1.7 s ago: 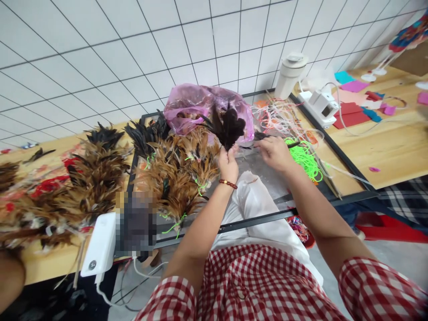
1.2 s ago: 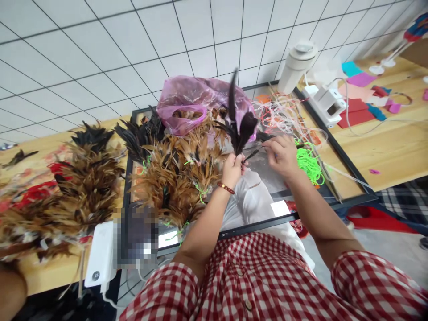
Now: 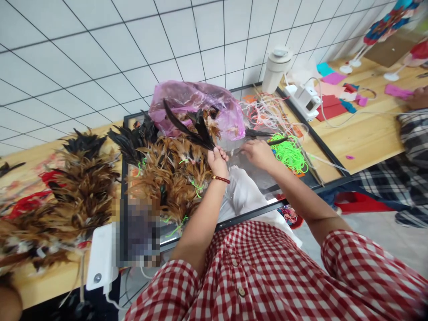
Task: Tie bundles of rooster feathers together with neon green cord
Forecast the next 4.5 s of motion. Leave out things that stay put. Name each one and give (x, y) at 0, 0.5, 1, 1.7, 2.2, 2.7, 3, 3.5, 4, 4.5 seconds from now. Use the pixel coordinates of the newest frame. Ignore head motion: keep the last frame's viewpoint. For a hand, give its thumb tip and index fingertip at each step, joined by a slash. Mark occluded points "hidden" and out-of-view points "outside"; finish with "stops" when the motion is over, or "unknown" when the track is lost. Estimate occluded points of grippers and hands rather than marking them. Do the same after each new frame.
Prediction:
bundle of black rooster feathers: (202, 134) (211, 132) (224, 127) (217, 128) (222, 129) (226, 128) (223, 128) (224, 129) (238, 132) (223, 129)
broad black feather: (255, 134) (264, 102) (249, 124) hidden hidden hidden hidden hidden hidden hidden
long thin black feather: (277, 141) (277, 141) (277, 141) (277, 141) (277, 141) (277, 141) (267, 143) (260, 147) hidden hidden
left hand: (214, 142)/(218, 149) (223, 143)/(225, 150) (233, 145)/(233, 151) (227, 143)/(228, 151) (231, 148)/(234, 152) (235, 146)/(235, 154) (235, 143)/(233, 153) (233, 145)/(234, 152) (244, 149)/(240, 156) (233, 144)/(233, 153)
right hand: (246, 147)/(243, 147) (259, 117)/(258, 118) (240, 131)/(245, 134) (256, 130)/(254, 131) (251, 138)/(245, 140) (272, 115)/(267, 119) (273, 142)/(272, 143) (266, 137)/(266, 143) (248, 135)/(248, 136) (262, 128)/(263, 130)

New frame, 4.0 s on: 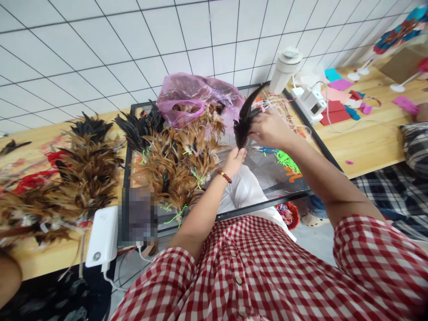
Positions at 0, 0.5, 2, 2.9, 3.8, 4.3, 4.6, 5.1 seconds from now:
bundle of black rooster feathers: (243, 128) (228, 124) (266, 155) hidden (243, 203) (240, 200) (230, 195) (202, 191)
left hand: (247, 145)/(243, 152) (236, 140)/(235, 149) (237, 140)/(234, 136) unknown
right hand: (252, 132)/(252, 133) (266, 127)/(267, 129) (254, 151)/(259, 157) (263, 185)/(240, 165) (256, 180)/(244, 174) (260, 184)/(247, 165) (256, 206)/(254, 194) (276, 172)/(276, 173)

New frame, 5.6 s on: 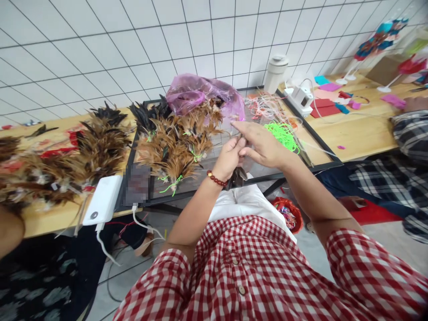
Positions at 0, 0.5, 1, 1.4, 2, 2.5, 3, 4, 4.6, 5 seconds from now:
bundle of black rooster feathers: (237, 168) (241, 173) (245, 185) (236, 190) (231, 185) (250, 143) (233, 153) (236, 157) stops
left hand: (251, 134)/(245, 147) (253, 142)/(246, 157) (261, 152)/(252, 165) (248, 156)/(242, 169) (243, 152)/(236, 162) (204, 174)/(202, 184) (247, 130)/(245, 136) (243, 130)/(241, 139) (244, 131)/(242, 142) (242, 134)/(240, 142)
right hand: (242, 155)/(229, 125) (247, 156)/(232, 134) (254, 165)/(234, 142) (250, 169)/(230, 147) (229, 146)/(230, 152) (264, 109)/(257, 119) (241, 121)/(233, 126) (241, 130)/(230, 126) (240, 131)/(236, 133) (247, 123)/(246, 125)

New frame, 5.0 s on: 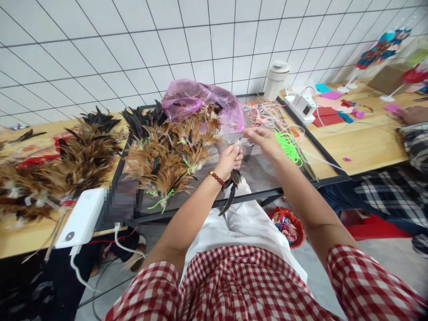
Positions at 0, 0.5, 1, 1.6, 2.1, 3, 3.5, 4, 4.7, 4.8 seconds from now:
piece of neon green cord: hidden hidden hidden hidden hidden hidden hidden (276, 126) (253, 141) (250, 143)
left hand: (241, 144)/(239, 152) (242, 144)/(242, 152) (243, 141)/(240, 153) (241, 135)/(240, 145) (241, 140)/(239, 150) (241, 138)/(239, 152) (233, 138)/(233, 148) (233, 138)/(234, 147) (236, 136)/(234, 146) (239, 137)/(235, 146)
right hand: (247, 132)/(246, 134) (251, 131)/(241, 126) (241, 142)/(231, 140) (242, 136)/(230, 133) (241, 142)/(228, 138) (238, 141)/(229, 143) (266, 132)/(263, 131) (274, 127)/(273, 127) (259, 131)/(259, 133) (255, 134)/(255, 136)

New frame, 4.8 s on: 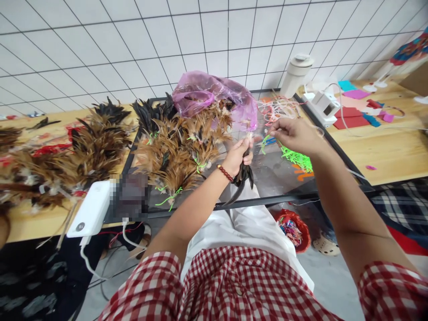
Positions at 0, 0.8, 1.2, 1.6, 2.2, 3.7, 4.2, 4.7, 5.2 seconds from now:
bundle of black rooster feathers: (245, 169) (244, 170) (243, 172) (243, 171) (243, 171) (255, 166) (249, 163) (246, 165) (245, 171)
piece of neon green cord: (264, 144) (266, 142) (277, 139) (287, 139) (329, 111) (264, 147) (261, 149) (272, 142) (264, 152)
left hand: (253, 137)/(248, 147) (253, 137)/(249, 148) (254, 140)/(250, 150) (252, 142)/(250, 150) (251, 140)/(247, 149) (267, 128)/(261, 140) (262, 124)/(256, 136) (261, 130)/(256, 140) (268, 142)/(258, 153)

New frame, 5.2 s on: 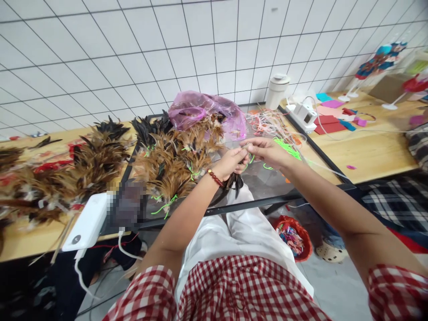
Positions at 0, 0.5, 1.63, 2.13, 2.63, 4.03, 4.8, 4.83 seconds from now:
bundle of black rooster feathers: (235, 176) (227, 178) (234, 173) (227, 166) (229, 166) (230, 162) (227, 155) (226, 156)
piece of neon green cord: (251, 158) (245, 156) (246, 148) (238, 150) (239, 150) (237, 142) (238, 145) (237, 146)
left hand: (253, 148)/(246, 158) (241, 151)/(238, 159) (250, 149)/(246, 163) (234, 142)/(235, 155) (237, 143)/(236, 156) (236, 141)/(234, 147) (239, 144)/(240, 148) (238, 145)/(239, 150)
right hand: (246, 148)/(243, 147) (249, 157)/(251, 156) (244, 142)/(246, 144) (236, 158)/(240, 158) (237, 158)/(237, 148) (241, 147)/(241, 149) (237, 139)/(243, 141) (237, 141)/(242, 143)

